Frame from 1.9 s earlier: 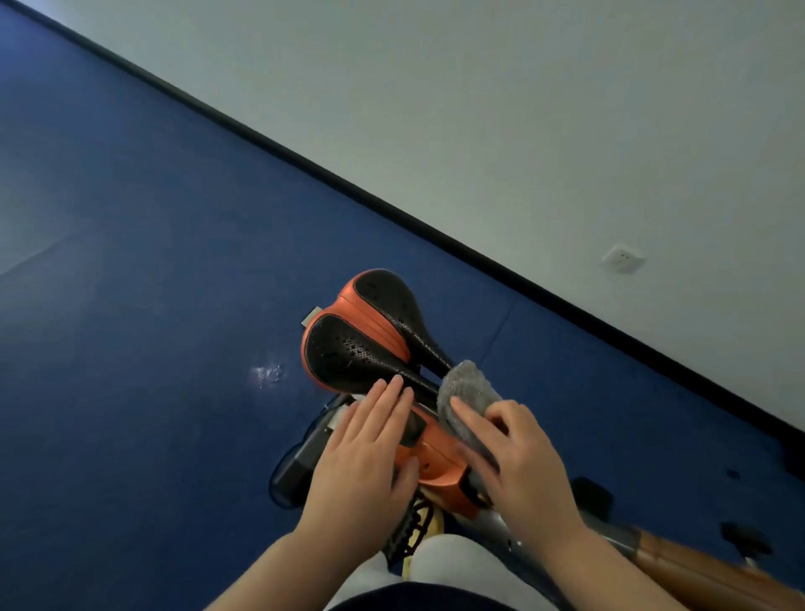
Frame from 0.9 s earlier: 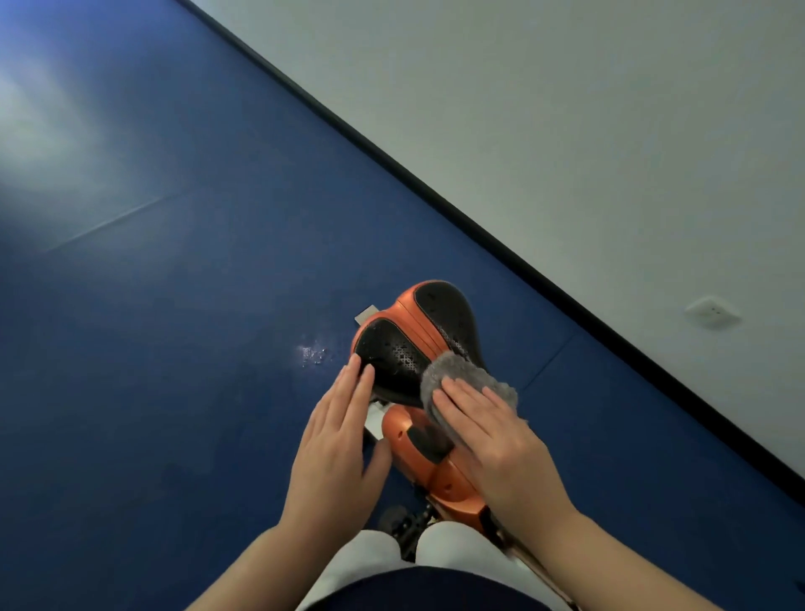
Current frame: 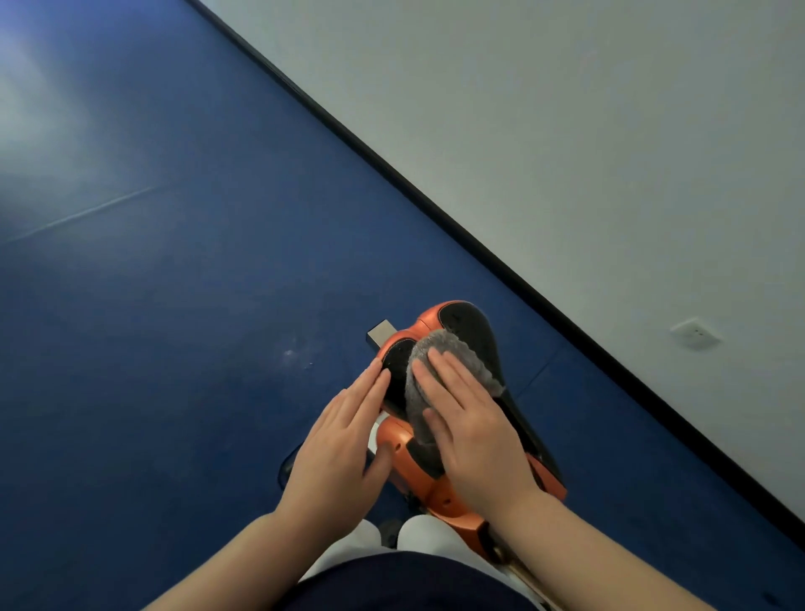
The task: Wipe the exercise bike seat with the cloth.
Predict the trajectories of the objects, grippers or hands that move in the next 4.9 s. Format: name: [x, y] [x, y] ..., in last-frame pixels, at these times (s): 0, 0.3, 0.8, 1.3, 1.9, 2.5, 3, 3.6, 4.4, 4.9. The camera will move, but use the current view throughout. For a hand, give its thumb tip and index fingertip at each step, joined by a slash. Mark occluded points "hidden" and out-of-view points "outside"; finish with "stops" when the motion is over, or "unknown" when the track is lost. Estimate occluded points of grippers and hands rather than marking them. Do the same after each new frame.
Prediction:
gray cloth: [447, 368] [444, 367] [425, 356] [428, 358] [476, 406] [529, 447] [505, 421] [509, 429] [494, 409] [469, 354]
left hand: [393, 435]/[390, 367] [385, 435]/[383, 367] [386, 433]/[379, 365] [393, 434]/[399, 371] [434, 440]/[434, 373] [469, 453]/[472, 385] [466, 456]/[474, 387] [468, 453]/[475, 383] [453, 425]/[457, 372] [434, 359]/[431, 317]
right hand: [425, 407]/[418, 359] [424, 416]/[418, 372] [399, 381]/[394, 344] [403, 404]/[397, 361] [470, 458]/[466, 408] [522, 470]/[533, 422] [504, 451]/[493, 411] [505, 443]/[487, 411] [497, 422]/[498, 374] [469, 358]/[467, 318]

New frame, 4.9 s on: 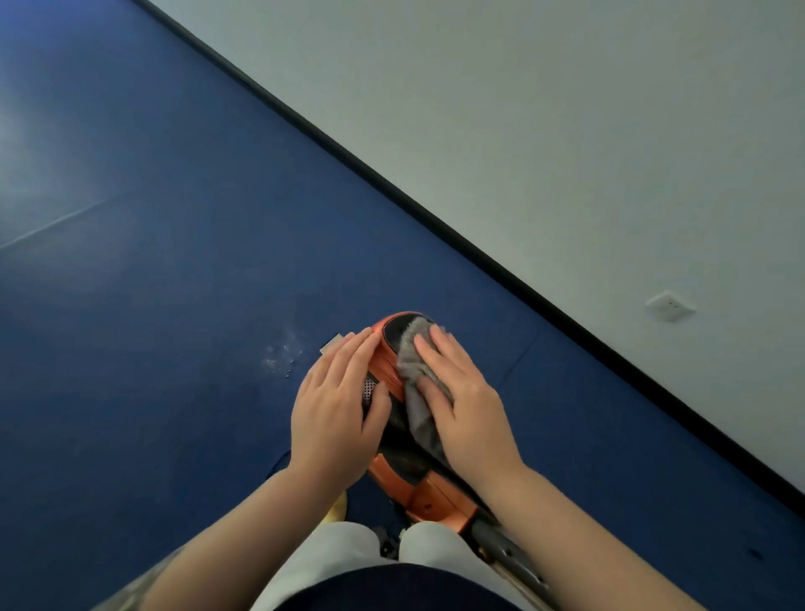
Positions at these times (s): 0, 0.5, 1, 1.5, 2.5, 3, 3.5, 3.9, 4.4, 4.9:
gray cloth: [418, 372] [409, 348] [405, 338] [410, 347] [433, 364] [431, 354] [437, 360] [446, 386] [457, 397] [453, 392]
left hand: [380, 381]/[377, 334] [383, 384]/[377, 333] [382, 385]/[379, 333] [381, 387]/[378, 334] [379, 372]/[388, 326] [401, 367]/[410, 318] [398, 372]/[407, 323] [401, 376]/[423, 343] [419, 378]/[444, 354] [419, 374]/[443, 352]
right hand: [418, 377]/[414, 333] [413, 333]/[402, 300] [389, 349]/[397, 311] [407, 384]/[401, 333] [426, 378]/[444, 326] [427, 350]/[449, 317] [438, 335]/[446, 338] [458, 361]/[458, 382] [471, 385]/[470, 398] [455, 388]/[462, 400]

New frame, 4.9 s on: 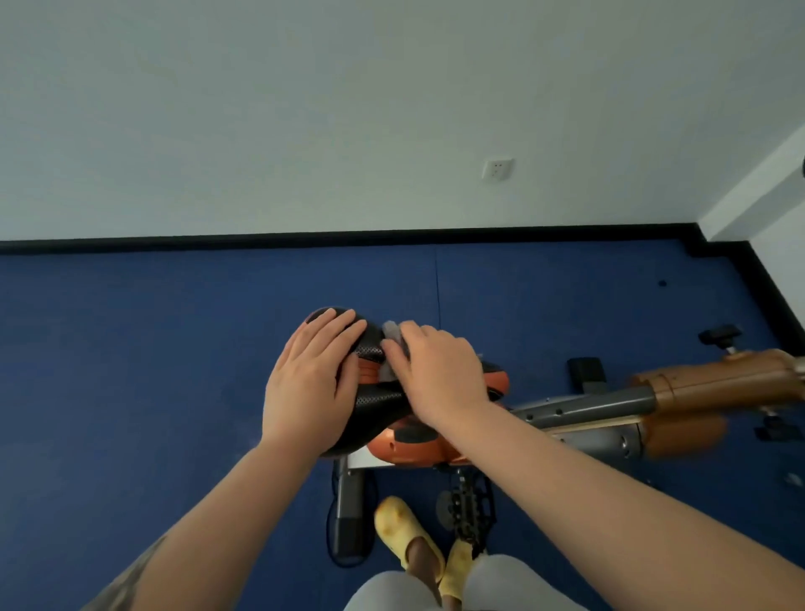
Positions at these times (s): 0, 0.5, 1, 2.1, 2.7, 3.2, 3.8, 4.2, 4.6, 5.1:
gray cloth: [390, 343] [418, 361] [447, 370] [464, 377] [488, 364] [457, 386] [408, 398] [383, 420] [375, 421] [402, 412]
left hand: [353, 351]/[358, 321] [347, 351]/[359, 322] [341, 350]/[356, 322] [355, 352]/[362, 321] [354, 346]/[371, 325] [355, 345]/[372, 324] [352, 346]/[371, 323] [367, 338]/[379, 332] [376, 349]/[403, 344] [376, 348]/[401, 344]
right hand: [388, 338]/[401, 343] [422, 365]/[419, 347] [458, 356]/[451, 354] [495, 364]/[506, 362] [490, 367]/[522, 361] [450, 380]/[500, 395] [406, 388]/[456, 399] [401, 396]/[427, 399] [405, 411]/[389, 409] [417, 409]/[430, 412]

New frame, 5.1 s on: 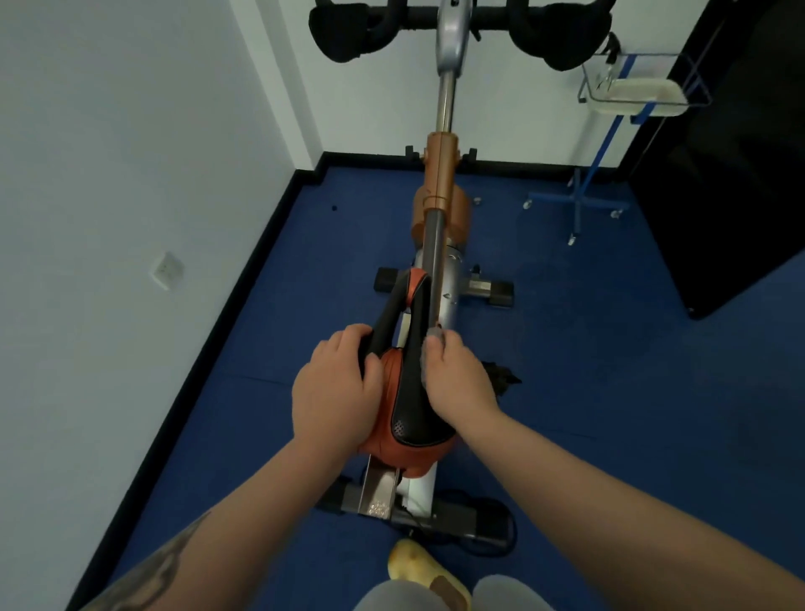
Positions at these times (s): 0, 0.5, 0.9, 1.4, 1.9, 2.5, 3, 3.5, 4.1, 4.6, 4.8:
gray cloth: [429, 353] [434, 374] [438, 392] [437, 429] [395, 439] [387, 433] [411, 416] [402, 445] [382, 438] [399, 446] [407, 454]
left hand: [371, 353]/[373, 333] [365, 356]/[374, 336] [366, 354]/[375, 335] [373, 352]/[376, 328] [384, 368]/[423, 344] [384, 368]/[424, 351] [381, 363]/[422, 348] [381, 361]/[420, 349] [380, 360]/[420, 349] [383, 362]/[420, 350] [387, 358]/[424, 349]
right hand: [434, 330]/[432, 333] [440, 349]/[429, 363] [453, 368]/[441, 370] [458, 412]/[465, 396] [377, 421]/[440, 462] [383, 420]/[439, 468] [407, 391]/[475, 439] [395, 439]/[441, 476] [387, 425]/[430, 465] [463, 424]/[477, 408] [457, 413]/[465, 397]

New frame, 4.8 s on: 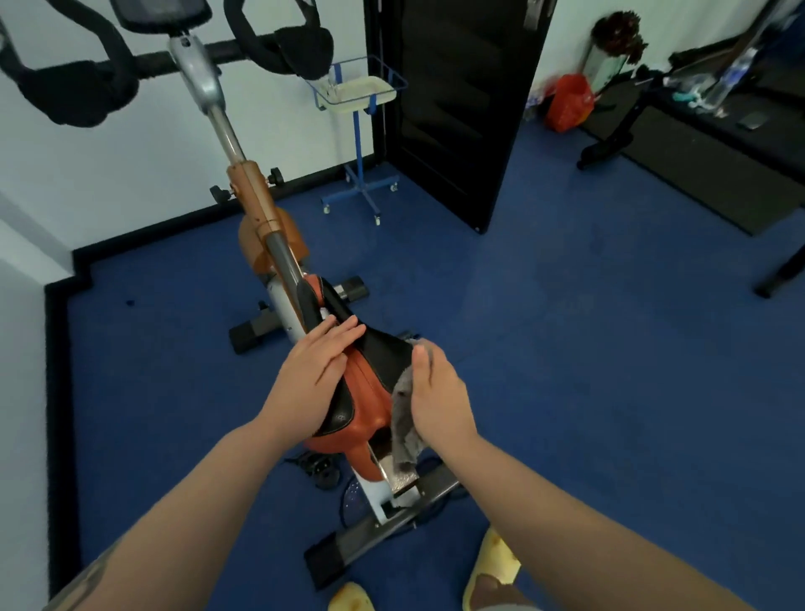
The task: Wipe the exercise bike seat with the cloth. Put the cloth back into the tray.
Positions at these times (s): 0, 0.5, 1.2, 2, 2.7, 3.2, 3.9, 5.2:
gray cloth: [404, 409] [458, 359] [553, 257] [605, 143] [510, 66] [472, 28] [394, 8] [358, 84]
left hand: [340, 350]/[364, 322] [356, 348]/[358, 316] [458, 264]/[441, 240] [554, 155]/[530, 149] [469, 69]/[455, 66] [439, 34]/[427, 33] [363, 11]/[357, 14] [340, 62]/[335, 68]
right hand: [420, 348]/[413, 340] [441, 343]/[433, 306] [535, 243]/[525, 215] [595, 135]/[579, 119] [501, 60]/[492, 48] [464, 22]/[455, 13] [386, 2]/[382, 1] [358, 82]/[354, 81]

